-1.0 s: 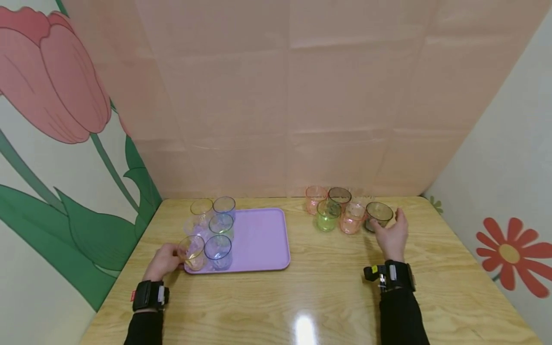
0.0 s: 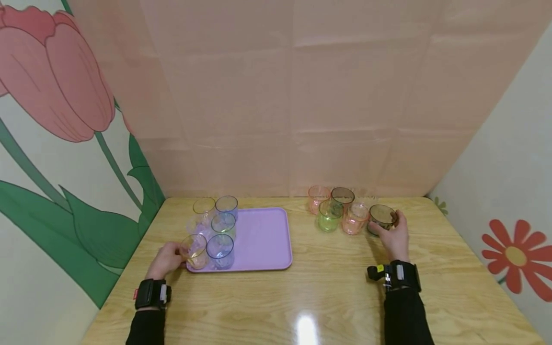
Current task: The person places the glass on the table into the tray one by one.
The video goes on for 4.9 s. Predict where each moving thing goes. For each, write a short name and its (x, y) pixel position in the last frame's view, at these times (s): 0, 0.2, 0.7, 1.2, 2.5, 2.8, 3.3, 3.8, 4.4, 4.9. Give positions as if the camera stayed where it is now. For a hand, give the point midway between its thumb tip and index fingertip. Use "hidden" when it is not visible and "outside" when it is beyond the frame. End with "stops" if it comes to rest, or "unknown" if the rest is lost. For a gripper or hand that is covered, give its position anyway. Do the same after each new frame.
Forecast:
smoky gray glass: (380, 219) (380, 220) (386, 224) (386, 225) (345, 214) (319, 215) (284, 219) (271, 217) (262, 216) (253, 214)
right hand: (399, 216) (399, 217) (401, 218) (399, 215) (355, 205) (327, 208) (292, 213) (280, 212) (272, 211) (266, 212)

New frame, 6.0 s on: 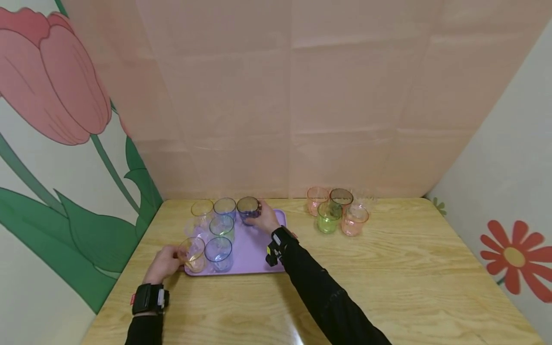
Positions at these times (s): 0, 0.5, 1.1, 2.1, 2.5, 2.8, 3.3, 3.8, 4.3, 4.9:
right hand: (266, 210) (267, 213) (276, 214) (285, 218) (294, 220) (303, 220) (319, 215) (347, 209) (369, 209) (372, 213)

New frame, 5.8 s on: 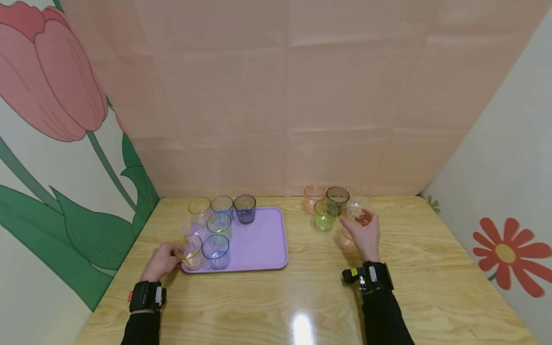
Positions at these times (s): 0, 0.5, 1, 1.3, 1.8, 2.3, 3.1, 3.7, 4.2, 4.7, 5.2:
pink glass: (353, 225) (355, 220) (348, 216) (337, 216) (309, 219) (287, 229) (260, 232) (247, 229) stops
right hand: (367, 213) (366, 208) (356, 206) (345, 206) (316, 212) (295, 223) (269, 227) (258, 226) stops

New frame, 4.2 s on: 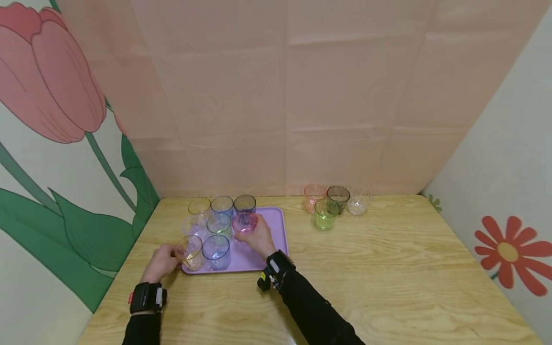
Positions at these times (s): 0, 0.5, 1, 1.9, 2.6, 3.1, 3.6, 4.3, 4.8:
right hand: (257, 226) (256, 226) (259, 229) (277, 224) (309, 212) (343, 204) (347, 208) stops

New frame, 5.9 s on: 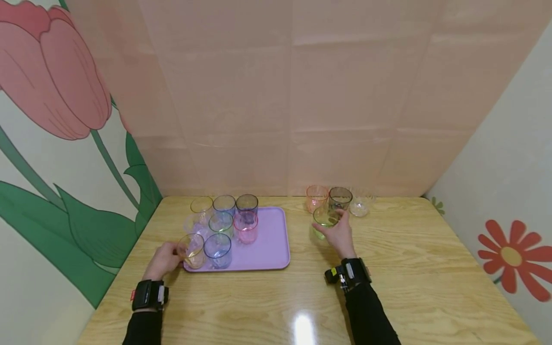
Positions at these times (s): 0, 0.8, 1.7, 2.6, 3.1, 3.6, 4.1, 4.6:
green glass: (323, 223) (321, 226) (302, 230) (276, 238) (260, 244) (251, 248) (247, 250) (245, 249)
right hand: (339, 217) (331, 215) (309, 222) (283, 234) (269, 241) (262, 246) stops

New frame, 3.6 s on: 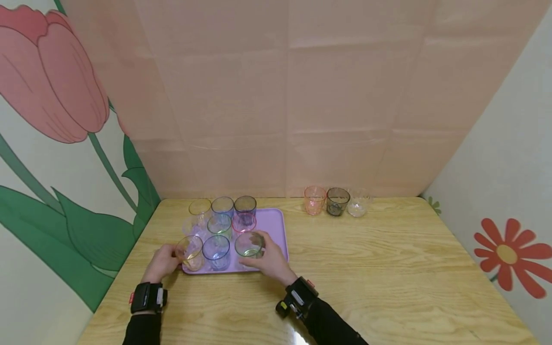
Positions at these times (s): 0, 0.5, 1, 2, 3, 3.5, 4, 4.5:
right hand: (261, 247) (257, 248) (258, 248) (267, 252) (304, 221) (335, 211) (369, 206) (380, 201)

